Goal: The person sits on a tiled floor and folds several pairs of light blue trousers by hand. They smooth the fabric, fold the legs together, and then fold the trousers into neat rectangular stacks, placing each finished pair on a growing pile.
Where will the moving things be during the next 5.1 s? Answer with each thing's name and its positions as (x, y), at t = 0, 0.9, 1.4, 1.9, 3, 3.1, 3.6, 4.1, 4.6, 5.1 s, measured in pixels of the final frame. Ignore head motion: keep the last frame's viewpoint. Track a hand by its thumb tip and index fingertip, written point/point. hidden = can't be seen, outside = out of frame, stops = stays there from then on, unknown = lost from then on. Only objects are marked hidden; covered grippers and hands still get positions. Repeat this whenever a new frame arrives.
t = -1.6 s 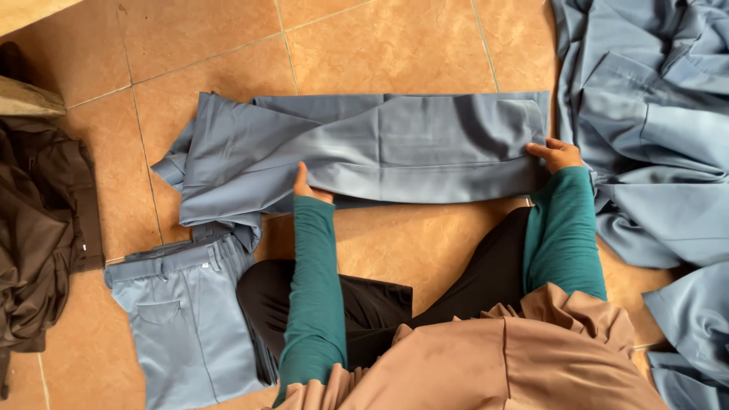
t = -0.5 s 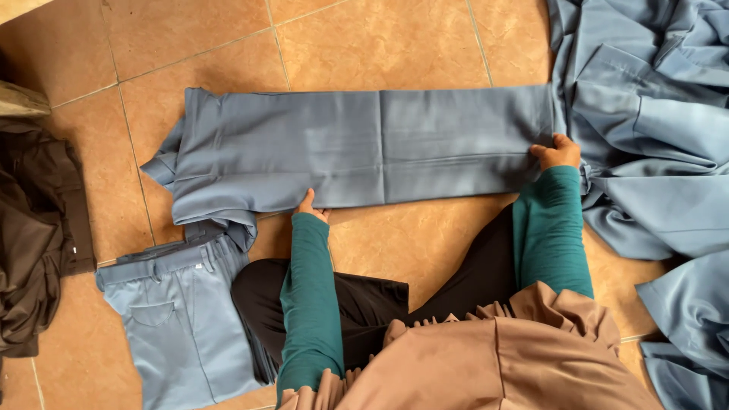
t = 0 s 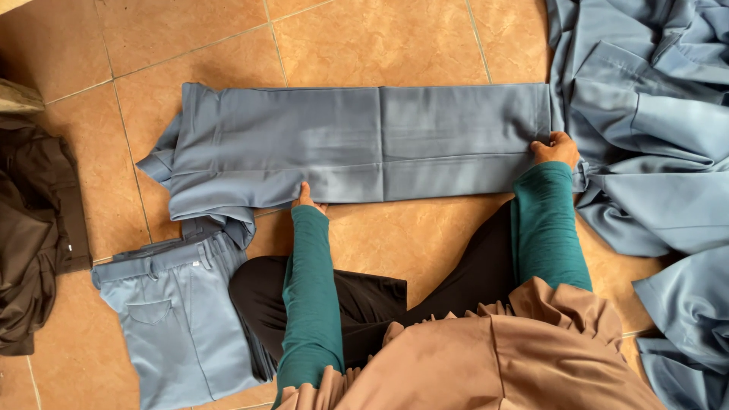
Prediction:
light blue trousers: (353, 145) (355, 145) (383, 147) (346, 147) (375, 151) (389, 152) (403, 149) (392, 154) (395, 151) (384, 157)
left hand: (304, 179)/(300, 194) (384, 176)/(377, 160) (467, 197)/(466, 173) (341, 154)/(354, 149) (375, 189)/(368, 166) (391, 189)/(385, 165) (384, 209)/(394, 197) (276, 235)/(265, 225) (267, 206)/(258, 201) (233, 210)/(221, 207)
right hand: (533, 142)/(545, 135) (531, 125)/(530, 118) (560, 124)/(532, 98) (385, 151)/(391, 122) (505, 146)/(513, 122) (521, 140)/(531, 119) (500, 132)/(512, 106) (314, 220)/(300, 191) (370, 159)/(366, 143) (297, 258)/(288, 227)

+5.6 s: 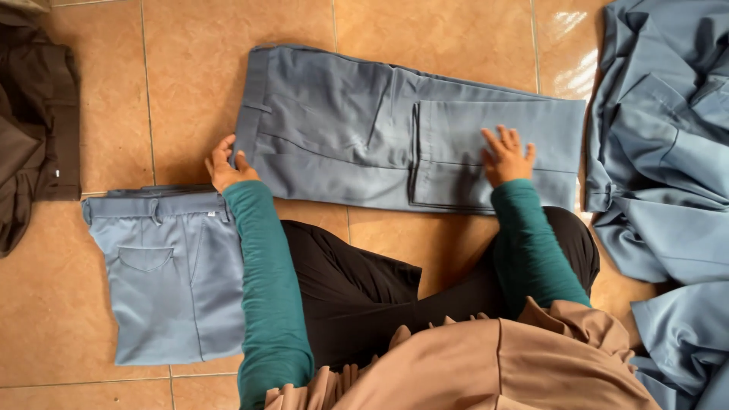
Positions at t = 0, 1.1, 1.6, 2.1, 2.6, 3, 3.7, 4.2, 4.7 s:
light blue trousers: (408, 137) (451, 140) (394, 143) (413, 138) (421, 138) (414, 141) (417, 156) (340, 188) (384, 124)
left hand: (241, 152)/(235, 138) (467, 223)/(444, 181) (462, 236)/(456, 236) (392, 184)/(396, 177) (362, 165)/(352, 159) (350, 186)/(324, 177) (376, 203)/(375, 195) (379, 195)/(332, 190) (406, 175)/(411, 187)
right hand: (483, 153)/(483, 130) (605, 140)/(613, 104) (399, 147)/(402, 117) (453, 170)/(451, 141) (470, 175)/(484, 144) (472, 174)/(481, 143) (474, 219)/(471, 171) (432, 216)/(419, 206) (433, 199)/(442, 177)

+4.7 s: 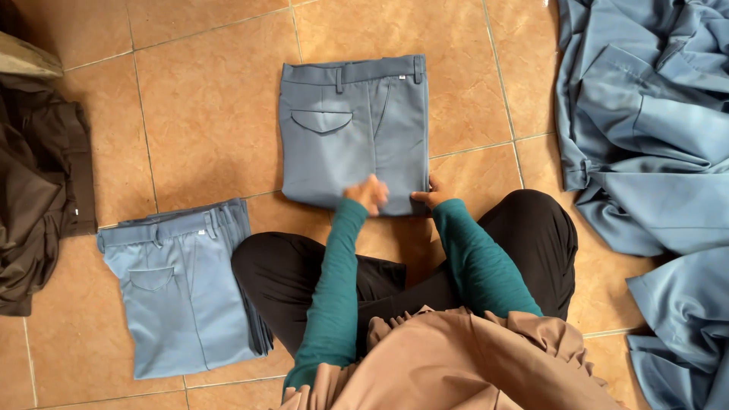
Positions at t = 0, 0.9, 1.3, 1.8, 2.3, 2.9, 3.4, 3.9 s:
light blue trousers: (354, 134) (370, 137) (368, 145) (378, 132) stops
left hand: (377, 180)/(384, 191) (314, 186)/(300, 185) (306, 151)/(294, 151) (304, 116)/(300, 119) (307, 173)/(300, 171) (322, 193)/(317, 195) (312, 201)/(308, 194) (389, 208)/(394, 219)
right hand: (406, 200)/(414, 178) (447, 164)/(453, 149) (424, 121)/(437, 111) (445, 86)/(448, 84) (441, 139)/(449, 130) (456, 195)/(462, 176) (455, 194)/(463, 180) (444, 195)/(452, 192)

